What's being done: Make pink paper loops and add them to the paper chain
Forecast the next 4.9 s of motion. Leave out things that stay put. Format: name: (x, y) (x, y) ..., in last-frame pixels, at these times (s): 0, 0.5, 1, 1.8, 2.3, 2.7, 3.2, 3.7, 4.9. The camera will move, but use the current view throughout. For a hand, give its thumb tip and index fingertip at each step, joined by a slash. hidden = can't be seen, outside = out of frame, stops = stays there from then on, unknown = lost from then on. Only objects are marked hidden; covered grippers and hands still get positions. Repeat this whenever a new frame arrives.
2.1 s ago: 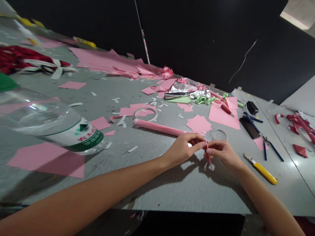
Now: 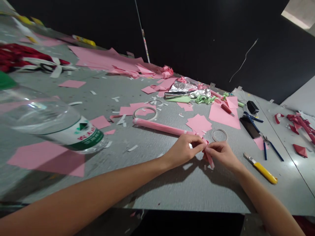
left hand: (206, 145)/(207, 151) (206, 142)/(207, 146) stops
right hand: (204, 148)/(204, 158) (204, 149)/(204, 156) (203, 147)/(203, 156) (203, 148)/(200, 151) stops

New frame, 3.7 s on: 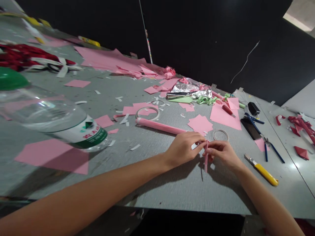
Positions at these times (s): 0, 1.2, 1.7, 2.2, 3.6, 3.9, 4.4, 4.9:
pink paper strip: (206, 157) (206, 157) (210, 159) (210, 161) (210, 164) (209, 162) (209, 159) (208, 159)
left hand: (206, 143)/(207, 144) (206, 144)/(208, 146) (208, 143)/(208, 146) (206, 148)/(206, 154) (207, 149)/(208, 155) (209, 146)/(209, 153) stops
right hand: (205, 150)/(203, 150) (205, 151)/(203, 151) (208, 151)/(205, 153) (203, 153)/(204, 163) (204, 156)/(204, 161) (208, 153)/(205, 158) (208, 153)/(207, 153) (208, 153)/(206, 153)

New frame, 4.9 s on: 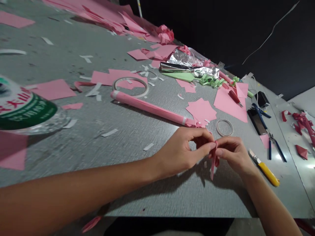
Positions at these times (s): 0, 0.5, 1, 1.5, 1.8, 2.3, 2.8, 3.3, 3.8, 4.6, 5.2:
pink paper strip: (214, 161) (214, 160) (211, 161) (210, 162) (211, 162) (211, 161) (211, 161) (212, 159) (211, 158) (209, 157) (208, 156)

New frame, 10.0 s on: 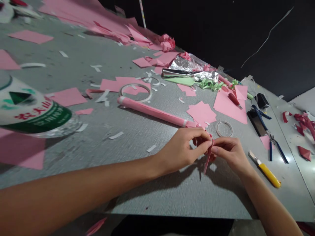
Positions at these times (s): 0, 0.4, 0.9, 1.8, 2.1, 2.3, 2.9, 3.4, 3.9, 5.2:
pink paper strip: (209, 156) (210, 157) (211, 160) (211, 157) (213, 154) (210, 147) (211, 151) (209, 150) (209, 144) (206, 153)
left hand: (211, 143)/(213, 149) (212, 142)/(211, 150) (211, 143)/(210, 146) (212, 143)/(209, 147) (210, 143)/(203, 150) (211, 143)/(204, 150) (211, 142)/(205, 146) (214, 147)/(207, 152) (215, 148)/(204, 158) (213, 148)/(217, 143)
right hand: (210, 149)/(209, 148) (209, 150)/(206, 150) (211, 148)/(207, 152) (208, 149)/(204, 152) (205, 146)/(204, 152) (206, 147)/(206, 153) (206, 145)/(204, 153) (211, 141)/(211, 144) (210, 139)/(208, 143) (217, 141)/(212, 141)

